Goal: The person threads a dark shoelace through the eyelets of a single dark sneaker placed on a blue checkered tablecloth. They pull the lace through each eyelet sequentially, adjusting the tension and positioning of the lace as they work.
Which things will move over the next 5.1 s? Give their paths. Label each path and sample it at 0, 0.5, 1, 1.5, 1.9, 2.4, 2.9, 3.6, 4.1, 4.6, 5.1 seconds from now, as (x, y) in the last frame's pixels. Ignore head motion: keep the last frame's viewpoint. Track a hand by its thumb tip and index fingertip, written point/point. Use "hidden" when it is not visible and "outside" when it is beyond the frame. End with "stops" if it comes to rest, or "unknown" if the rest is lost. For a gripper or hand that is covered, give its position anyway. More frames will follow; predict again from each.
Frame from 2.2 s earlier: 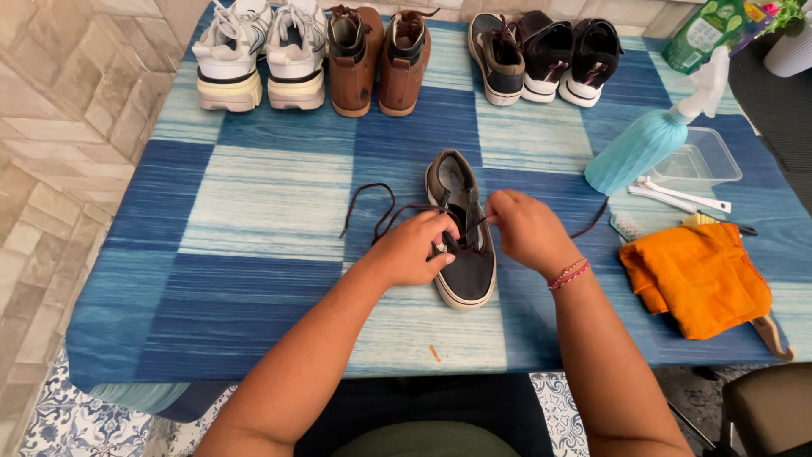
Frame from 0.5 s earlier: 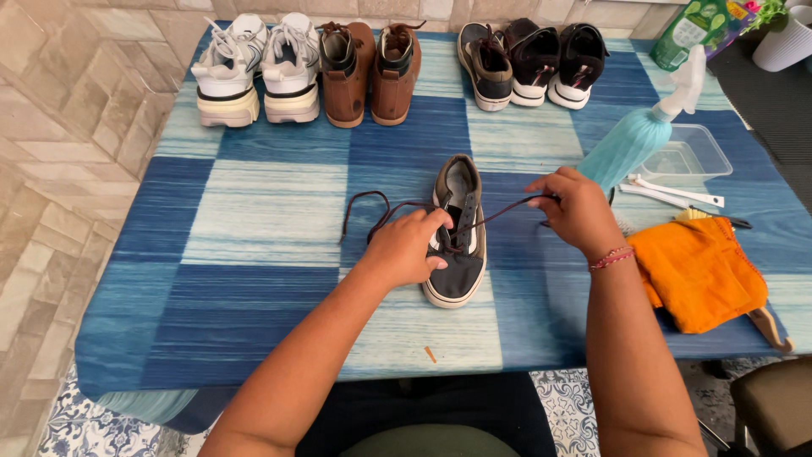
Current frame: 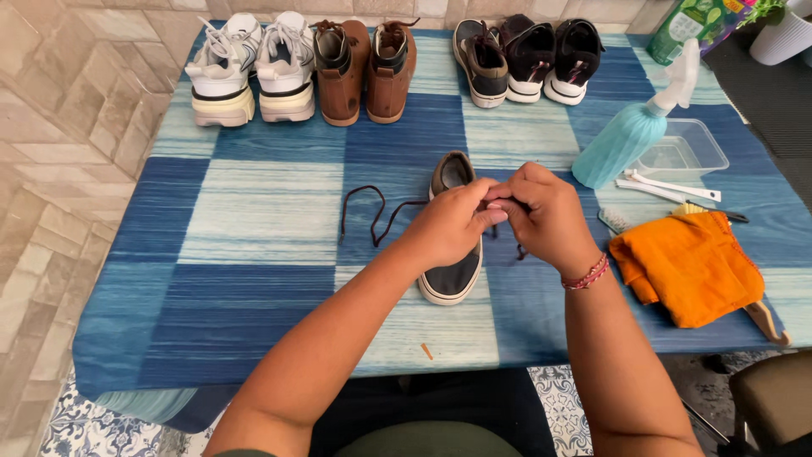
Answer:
dark sneaker with white sole: (452, 267) (452, 267) (452, 267) (452, 267) (450, 231) (458, 232) stops
dark shoelace: (488, 207) (456, 206) (463, 230) (457, 230) (375, 228) (375, 222) (374, 222) (372, 219) (370, 219) (370, 215) (485, 224)
left hand: (503, 218)/(500, 199) (397, 211)/(394, 215) (411, 218)/(397, 188) (436, 236)/(431, 244) (455, 241)/(455, 229) (457, 230)/(451, 233) (448, 230)/(445, 234) (454, 233)/(457, 234) (454, 234)/(458, 231) (456, 235)/(461, 211) (463, 246)/(462, 227)
right hand: (491, 198)/(490, 196) (543, 204)/(534, 206) (509, 223)/(504, 225) (483, 226)/(482, 227) (455, 243)/(462, 235) (473, 228)/(456, 191) (475, 224)/(480, 216) (468, 221)/(470, 212) (470, 227)/(474, 205) (470, 237)/(472, 233) (516, 214)/(517, 214)

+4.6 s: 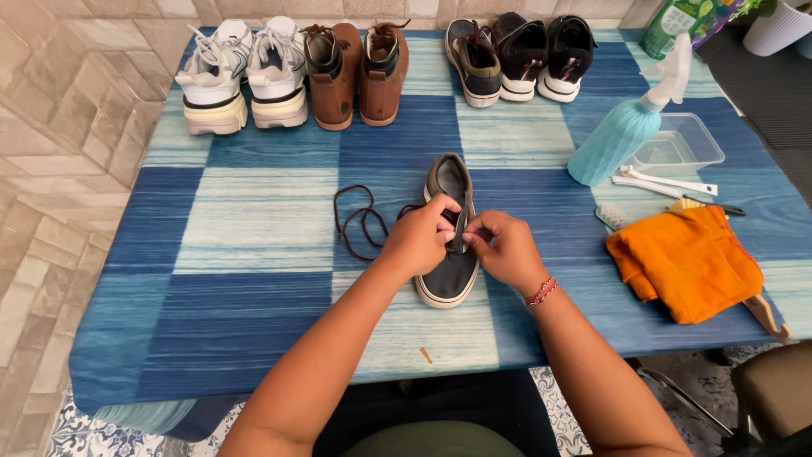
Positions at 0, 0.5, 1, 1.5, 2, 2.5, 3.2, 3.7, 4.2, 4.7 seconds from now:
dark shoelace: (364, 218) (480, 225) (483, 219) (484, 214) (482, 225) (471, 228) (474, 226) (472, 232) (477, 230) (480, 205)
left hand: (451, 236)/(456, 212) (458, 247)/(457, 228) (456, 247)/(453, 230) (455, 247)/(452, 232) (455, 249)/(452, 230) (454, 252)/(445, 213) (455, 256)/(446, 213) (455, 256)/(448, 212) (454, 254)/(449, 204) (456, 258)/(447, 204)
right hand: (465, 238)/(468, 233) (511, 214)/(511, 214) (468, 228)/(471, 227) (467, 231)/(476, 221) (506, 202)/(514, 207) (479, 220)/(480, 222) (493, 210)/(494, 208) (487, 218)/(489, 211) (480, 231)/(487, 205) (465, 229)/(482, 222)

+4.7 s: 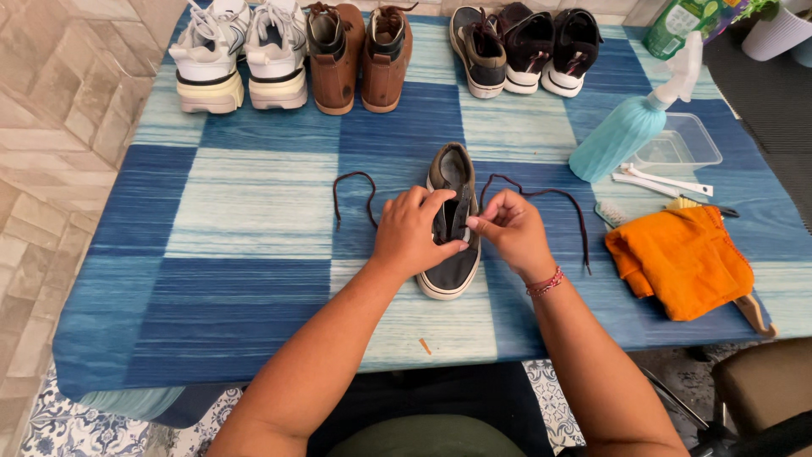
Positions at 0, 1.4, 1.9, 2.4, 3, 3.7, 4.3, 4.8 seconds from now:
dark shoelace: (483, 197) (429, 215) (482, 222) (496, 271) (484, 216) (500, 203) (513, 222) (509, 222)
left hand: (458, 249)/(452, 194) (389, 185)/(413, 183) (424, 193)/(430, 172) (439, 308)/(450, 309) (466, 311)/(465, 305) (439, 215)/(431, 224) (435, 214)/(432, 218) (437, 213)/(434, 217)
right hand: (468, 221)/(485, 214) (467, 219)/(479, 219) (400, 302)/(415, 226) (587, 201)/(572, 183) (447, 250)/(437, 242) (452, 229)/(456, 225) (447, 222)/(451, 223) (446, 221)/(448, 223)

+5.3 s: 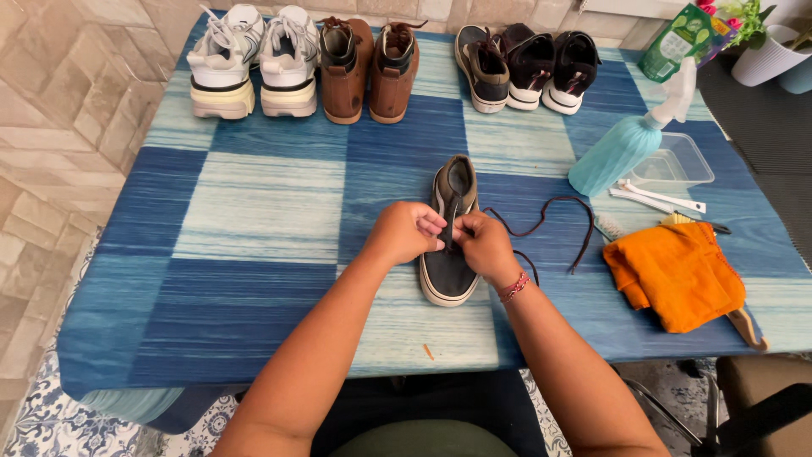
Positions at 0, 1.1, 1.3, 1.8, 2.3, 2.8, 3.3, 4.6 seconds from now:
dark shoelace: (510, 230) (504, 231) (505, 231) (507, 231) (509, 232) (511, 234) (509, 233) (459, 238)
left hand: (440, 249)/(443, 228) (443, 239)/(445, 228) (445, 245)/(443, 229) (448, 244)/(444, 229) (438, 241)/(440, 227) (441, 240)/(445, 226) (444, 242)/(445, 224) (430, 219)/(427, 220)
right hand: (451, 233)/(452, 234) (454, 229)/(455, 232) (453, 230)/(454, 233) (452, 233)/(451, 232) (452, 234)/(454, 235) (448, 234)/(451, 235) (450, 238)/(453, 231) (489, 219)/(474, 196)

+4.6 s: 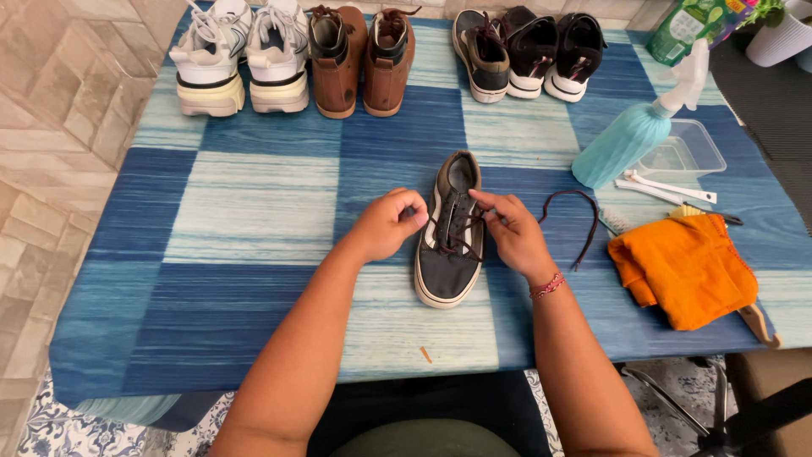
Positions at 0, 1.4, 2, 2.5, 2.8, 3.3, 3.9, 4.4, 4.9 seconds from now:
left hand: (426, 218)/(423, 219) (435, 236)/(430, 228) (403, 182)/(404, 190) (429, 206)/(417, 196) (411, 212)/(400, 216) (414, 220)/(399, 222) (405, 209)/(390, 214) (446, 256)/(454, 214) (446, 259)/(445, 218)
right hand: (488, 216)/(471, 193) (468, 235)/(473, 222) (475, 228)/(482, 227) (478, 226)/(487, 225) (481, 227)/(491, 229) (515, 221)/(512, 229) (512, 219)/(510, 228) (462, 234)/(465, 233) (460, 237)/(467, 234)

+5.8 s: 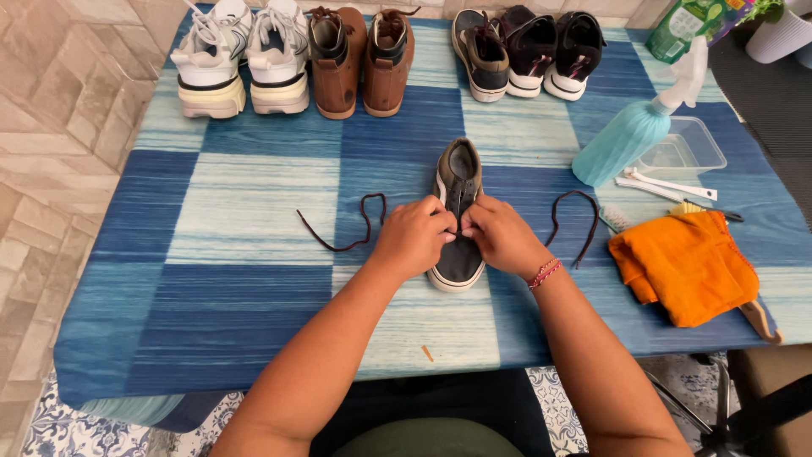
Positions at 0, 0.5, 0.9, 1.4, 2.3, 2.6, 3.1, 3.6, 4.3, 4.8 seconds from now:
dark shoelace: (458, 230) (459, 228) (457, 226) (460, 227) (458, 227) (480, 211) (487, 216) (489, 222) (475, 234) (472, 226)
left hand: (451, 237)/(450, 232) (449, 220)/(438, 215) (442, 199)/(430, 213) (443, 210)/(435, 219) (443, 182)/(445, 195) (473, 207)/(472, 207) (368, 141)/(376, 164) (484, 193)/(489, 202) (461, 210)/(466, 200) (455, 213)/(463, 214)
right hand: (462, 234)/(470, 229) (471, 226)/(474, 216) (477, 220)/(483, 217) (481, 221)/(485, 213) (477, 220)/(485, 192) (485, 209)/(480, 193) (525, 189)/(548, 160) (507, 197)/(494, 194) (481, 218)/(481, 203) (479, 214)/(486, 211)

